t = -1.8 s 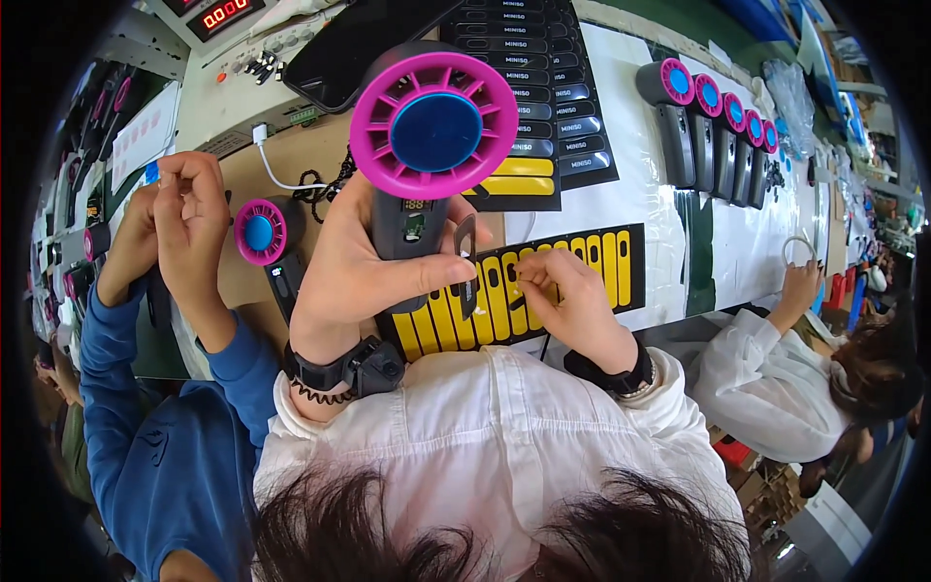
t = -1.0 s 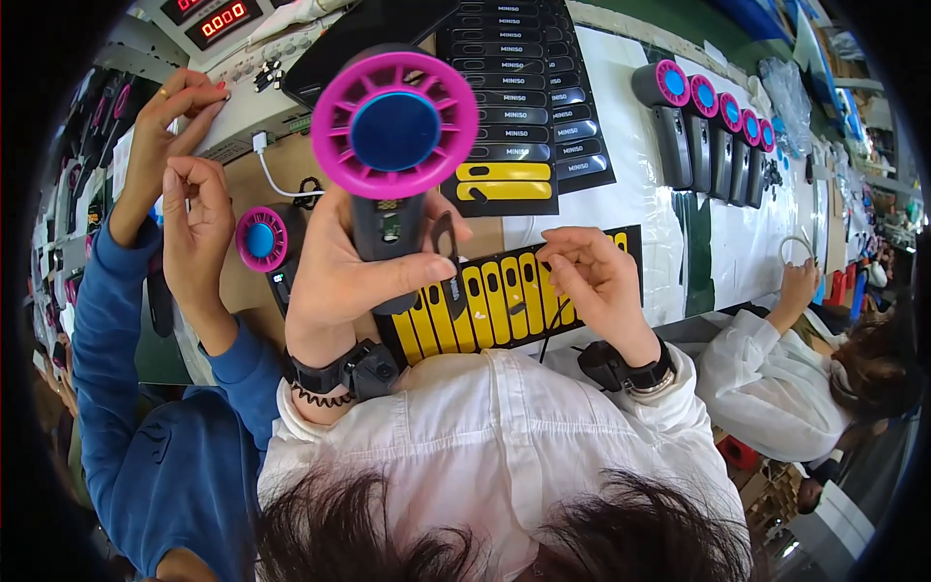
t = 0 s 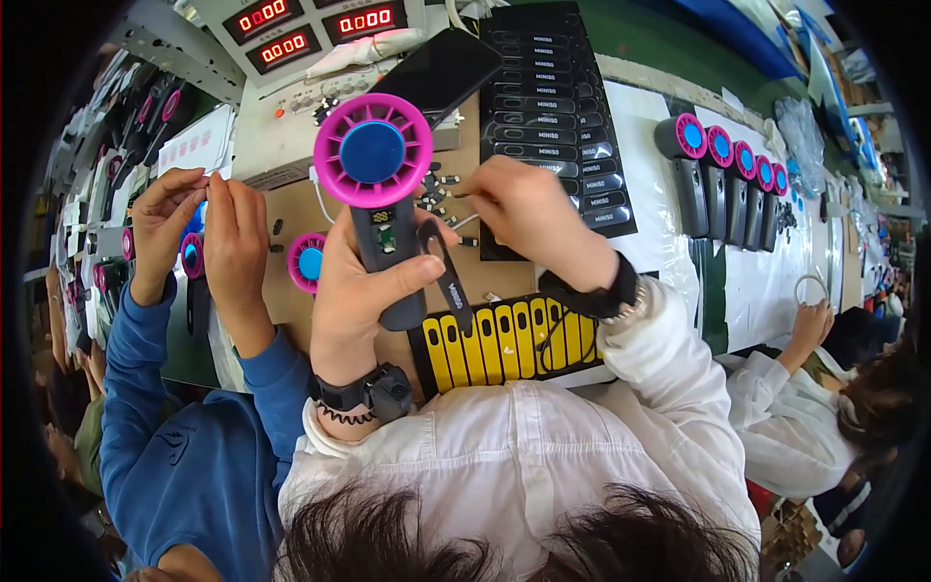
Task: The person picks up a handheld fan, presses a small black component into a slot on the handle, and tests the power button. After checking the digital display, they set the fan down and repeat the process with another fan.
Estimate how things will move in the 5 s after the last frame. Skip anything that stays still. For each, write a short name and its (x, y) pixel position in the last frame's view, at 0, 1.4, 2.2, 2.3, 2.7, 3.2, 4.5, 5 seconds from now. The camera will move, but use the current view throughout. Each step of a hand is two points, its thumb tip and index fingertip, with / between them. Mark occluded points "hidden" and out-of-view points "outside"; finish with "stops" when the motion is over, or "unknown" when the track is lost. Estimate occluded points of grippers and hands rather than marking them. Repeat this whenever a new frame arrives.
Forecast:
black handheld fan with pink and blue head: (380, 201) (520, 215) (534, 226) (541, 225) (525, 224) (528, 224) (529, 225) (542, 214)
black MINISO label strip: (445, 272) (556, 304) hidden hidden hidden hidden (555, 317) hidden
small black button component: (452, 194) (566, 255) (554, 252) (562, 252) (531, 245) (534, 249) (533, 247) hidden
left hand: (446, 266)/(416, 188) (560, 279)/(536, 219) (571, 284)/(551, 218) (569, 283)/(550, 219) (569, 281)/(544, 212) (568, 285)/(544, 218) (564, 285)/(550, 230) (564, 260)/(552, 228)
right hand: (483, 201)/(476, 192) (594, 267)/(595, 253) (581, 256)/(575, 238) (585, 256)/(576, 240) (563, 251)/(552, 241) (560, 252)/(559, 241) (599, 261)/(549, 241) (500, 354)/(456, 328)

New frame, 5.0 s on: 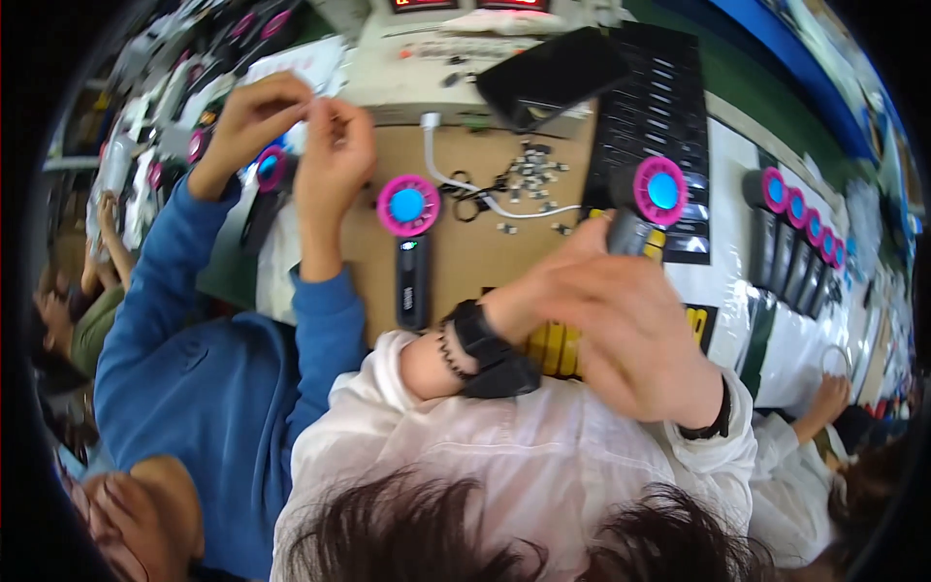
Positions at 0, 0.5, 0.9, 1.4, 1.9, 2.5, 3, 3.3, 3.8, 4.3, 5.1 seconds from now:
black handheld fan with pink and blue head: (637, 221) (628, 215) (630, 212) (610, 195) (613, 192) (615, 191) (618, 194) (621, 194) (619, 197) (610, 196) (600, 198)
black MINISO label strip: hidden hidden hidden (641, 270) (664, 262) (629, 243) (628, 241) (628, 240) (627, 240) (622, 243) (620, 245)
small black button component: hidden hidden hidden (604, 220) (612, 217) (625, 226) (628, 226) (630, 225) (627, 226) hidden hidden
left hand: (648, 269)/(641, 236) (299, 88)/(325, 82) (500, 157)/(505, 132) (645, 250)/(633, 200) (600, 184)/(632, 187) (569, 169)/(635, 186) (573, 170)/(641, 189) (579, 174)/(642, 189) (580, 178)/(639, 191) (608, 199)/(630, 193) (623, 199)/(629, 181)
right hand: (583, 336)/(556, 299) (431, 359)/(428, 304) (447, 357)/(436, 303) (655, 313)/(671, 294) (652, 302)/(671, 274) (629, 285)/(645, 252) (627, 283)/(642, 251) (627, 283)/(642, 251) (627, 280)/(641, 251) (618, 274)/(632, 247) (612, 279)/(628, 249)

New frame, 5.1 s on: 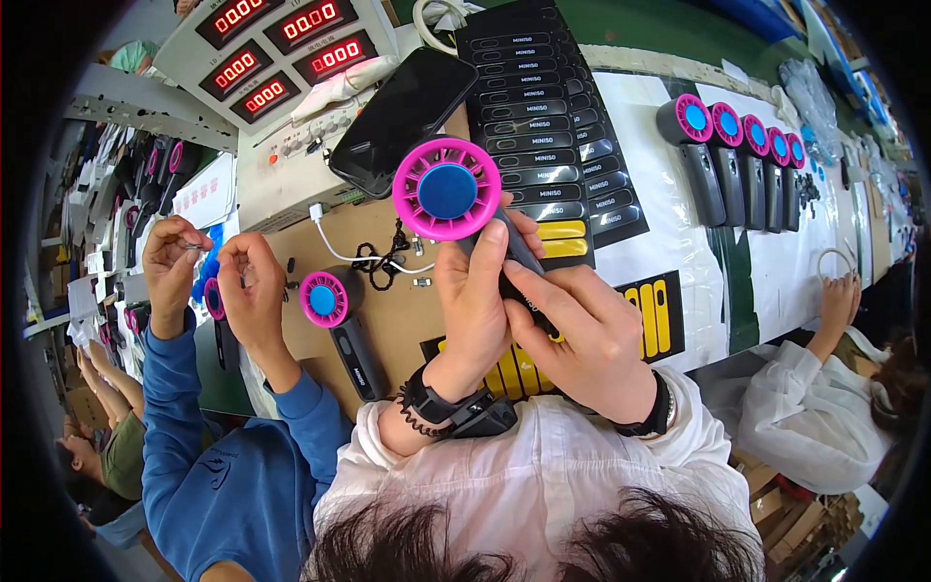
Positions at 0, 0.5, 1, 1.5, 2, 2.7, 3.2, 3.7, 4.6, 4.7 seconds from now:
black handheld fan with pink and blue head: (474, 230) (473, 224) (478, 221) (482, 226) (499, 219) (499, 216) (495, 215) (505, 216) (512, 213) (513, 215)
black MINISO label strip: (514, 269) (509, 267) (509, 261) (513, 265) (525, 251) (518, 257) (518, 254) (523, 254) stops
left hand: (497, 221)/(504, 194) (482, 218)/(500, 191) (478, 223)/(505, 194) (490, 236)/(509, 215) (537, 250)/(523, 189) (531, 246)/(514, 182) (526, 245)/(518, 188) (528, 242)/(532, 194) (536, 244)/(534, 199) (537, 244)/(535, 198)
right hand: (523, 303)/(520, 273) (532, 310)/(522, 276) (537, 305)/(525, 261) (541, 307)/(522, 248) (560, 306)/(540, 241) (550, 325)/(549, 275) (544, 324)/(545, 274) (543, 329)/(541, 278) stops

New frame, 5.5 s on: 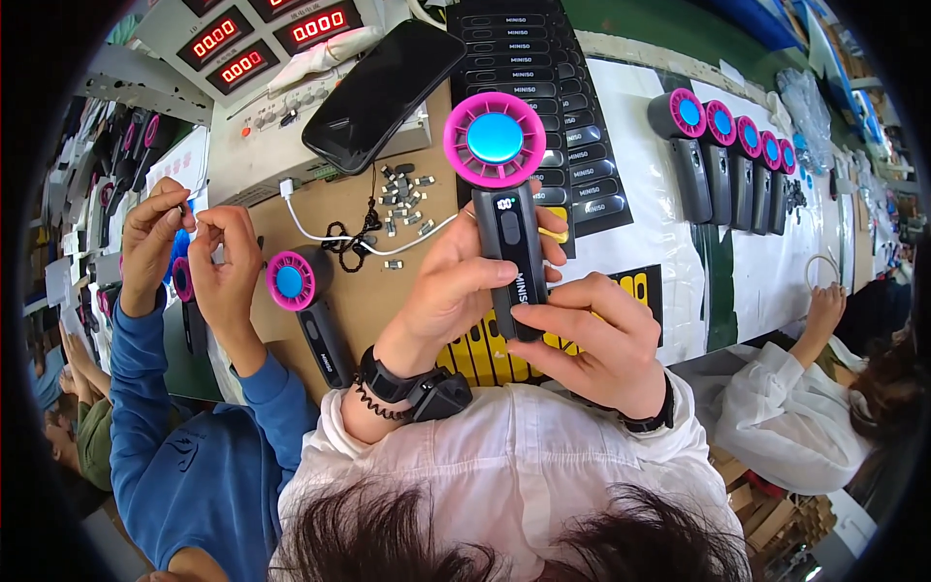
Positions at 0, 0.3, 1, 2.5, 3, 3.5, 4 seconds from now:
black handheld fan with pink and blue head: (505, 204) (511, 210) (511, 210) (529, 223) (529, 233) (533, 230) (537, 226)
black MINISO label strip: (515, 255) (520, 265) (519, 262) (531, 282) (526, 292) (527, 286) (529, 281)
small black button component: (511, 228) (517, 238) (516, 233) (531, 255) (528, 269) (529, 263) hidden
left hand: (512, 270)/(531, 182) (521, 275)/(540, 187) (509, 303)/(540, 193) (535, 291)/(556, 214) (515, 251)/(533, 213) (518, 248)/(519, 195) (522, 235)/(516, 197)
right hand: (521, 342)/(529, 307) (517, 359)/(543, 307) (516, 357)/(568, 212) (537, 309)/(581, 177) (546, 270)/(579, 171) (548, 257)/(584, 166) (540, 244)/(586, 165)

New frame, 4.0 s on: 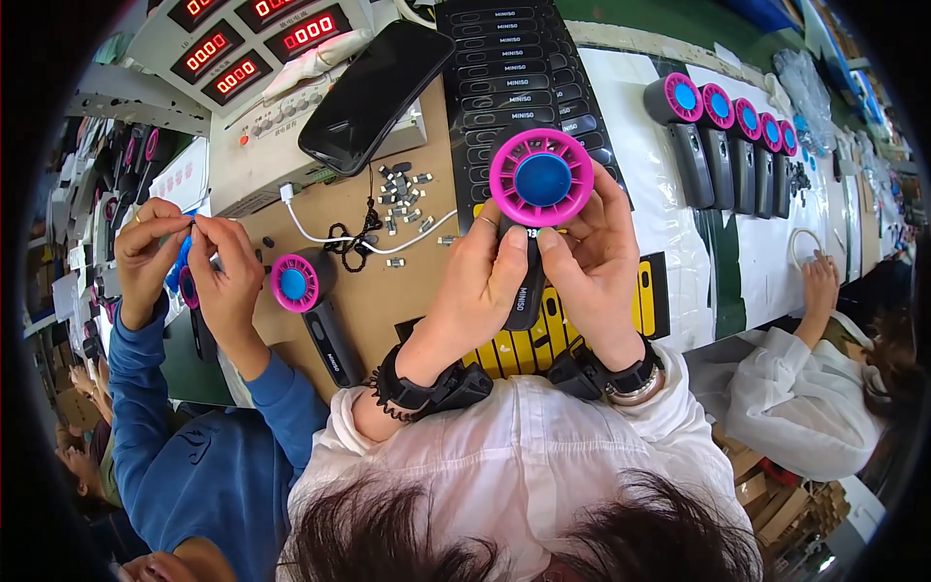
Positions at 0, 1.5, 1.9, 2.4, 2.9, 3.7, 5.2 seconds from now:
black MINISO label strip: (529, 276) (523, 266) (525, 265) (525, 265) (520, 262) (526, 267) (516, 262)
left hand: (521, 231)/(513, 194) (496, 212)/(514, 180) (489, 207)/(518, 204) (495, 212)/(522, 202) (488, 208)/(518, 200) (497, 214)/(522, 205) (510, 215)/(532, 218)
right hand: (539, 238)/(581, 158) (518, 253)/(564, 148) (515, 255)/(561, 147) (520, 256)/(567, 149) (514, 254)/(556, 150) (529, 240)/(562, 154) (546, 237)/(558, 152)

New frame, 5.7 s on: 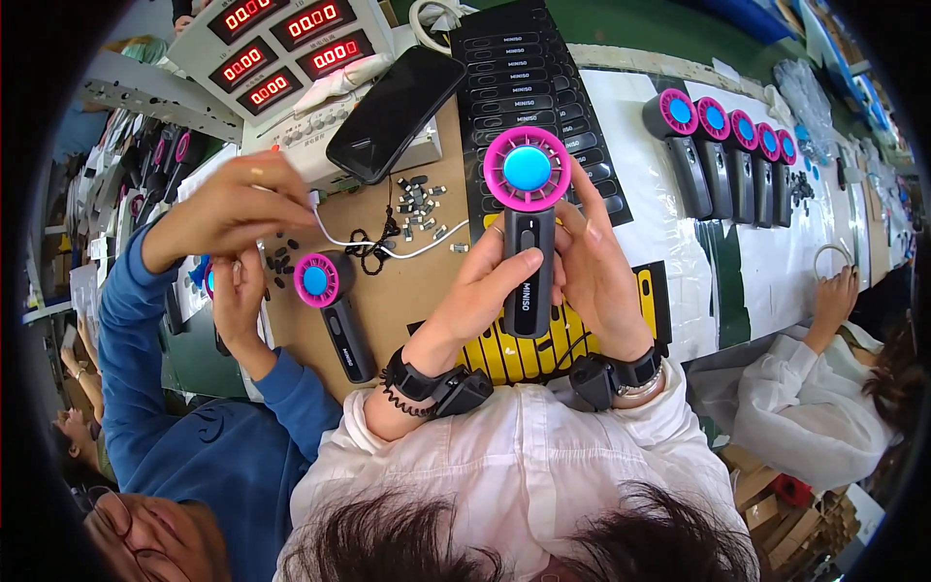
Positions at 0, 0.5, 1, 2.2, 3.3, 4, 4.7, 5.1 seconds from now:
black handheld fan with pink and blue head: (528, 221) (534, 227) (532, 225) (530, 221) (474, 224) (475, 224) (530, 239) (524, 232)
black MINISO label strip: (527, 272) (529, 276) (530, 273) (530, 270) (461, 254) (462, 255) (495, 264) (513, 269)
black handheld fan with pink and blue head: (676, 144) (676, 144) (676, 144) (676, 144) (683, 146) (672, 139) (668, 195) (654, 202)
left hand: (540, 250)/(550, 227) (544, 255)/(554, 234) (541, 246)/(551, 227) (538, 250)/(546, 223) (474, 270)/(449, 217) (478, 260)/(463, 229) (512, 264)/(499, 226) (518, 263)/(504, 233)
right hand: (596, 220)/(568, 167) (605, 222)/(573, 171) (604, 223)/(572, 172) (592, 223)/(569, 173) (682, 188)/(698, 150) (647, 193)/(653, 166) (636, 263)/(679, 183) (616, 280)/(662, 194)

